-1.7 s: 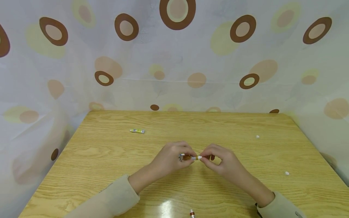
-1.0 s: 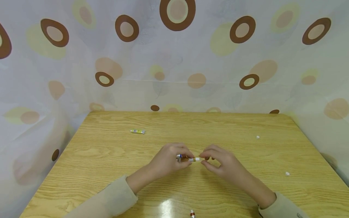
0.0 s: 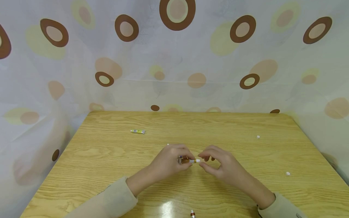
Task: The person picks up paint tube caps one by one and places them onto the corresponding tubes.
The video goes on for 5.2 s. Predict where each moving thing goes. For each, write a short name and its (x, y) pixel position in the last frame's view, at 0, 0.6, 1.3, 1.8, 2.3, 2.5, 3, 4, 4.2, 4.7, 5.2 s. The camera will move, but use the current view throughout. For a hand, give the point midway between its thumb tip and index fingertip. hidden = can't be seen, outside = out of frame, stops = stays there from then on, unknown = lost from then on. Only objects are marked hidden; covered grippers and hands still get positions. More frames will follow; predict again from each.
ochre paint tube: (187, 160) (188, 162) (185, 162) (187, 164) (187, 165) (186, 165) (183, 166) (181, 170) stops
white tube cap: (198, 161) (198, 162) (197, 162) (197, 163) (196, 164) (196, 165) (192, 166) (187, 169) stops
left hand: (196, 161) (197, 161) (195, 163) (195, 163) (195, 165) (194, 166) (191, 166) (187, 168) stops
right hand: (203, 159) (201, 160) (199, 161) (199, 163) (200, 164) (199, 165) (203, 162) (242, 158) (251, 159) (275, 162) (290, 160)

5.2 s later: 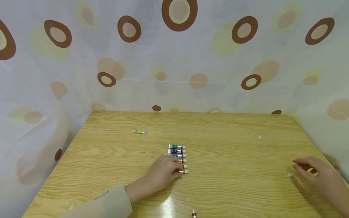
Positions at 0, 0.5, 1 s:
left hand: (187, 171) (190, 177) (196, 193)
right hand: (292, 161) (293, 166) (287, 172)

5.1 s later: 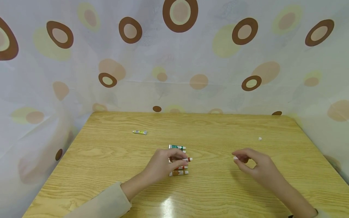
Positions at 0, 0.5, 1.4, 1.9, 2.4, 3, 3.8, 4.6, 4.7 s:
reddish-brown paint tube: (181, 160) (184, 160) (188, 164) stops
white tube cap: (236, 157) (217, 161) (202, 166) (203, 166) stops
left hand: (191, 159) (195, 161) (201, 165) stops
right hand: (235, 157) (218, 160) (205, 165) (205, 165) (205, 165) (206, 165) (208, 166) stops

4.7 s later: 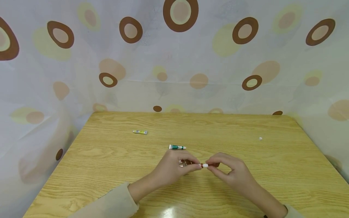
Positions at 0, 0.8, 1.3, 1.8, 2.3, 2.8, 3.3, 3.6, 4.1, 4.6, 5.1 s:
reddish-brown paint tube: (190, 163) (190, 167) (191, 168) (190, 168) (192, 171) (192, 173) (198, 172) (194, 173) (184, 175) (183, 177) (183, 177)
white tube cap: (206, 165) (205, 169) (205, 170) (205, 171) (204, 172) (203, 173) (202, 172) (201, 172) (192, 174) (190, 177) (189, 177)
left hand: (204, 165) (204, 168) (204, 169) (204, 170) (202, 171) (202, 171) (200, 169) (199, 170) (191, 172) (189, 175) (188, 176)
right hand: (209, 165) (210, 168) (207, 169) (208, 170) (206, 170) (206, 172) (205, 171) (204, 172) (218, 159) (238, 148) (255, 141)

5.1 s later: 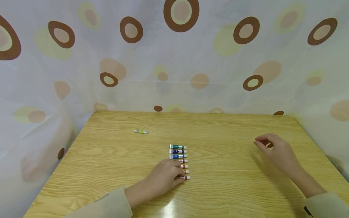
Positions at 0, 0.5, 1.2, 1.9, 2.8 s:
left hand: (188, 176) (188, 177) (189, 175) (176, 150) (151, 134)
right hand: (256, 141) (262, 139) (262, 136) (260, 138) (257, 134)

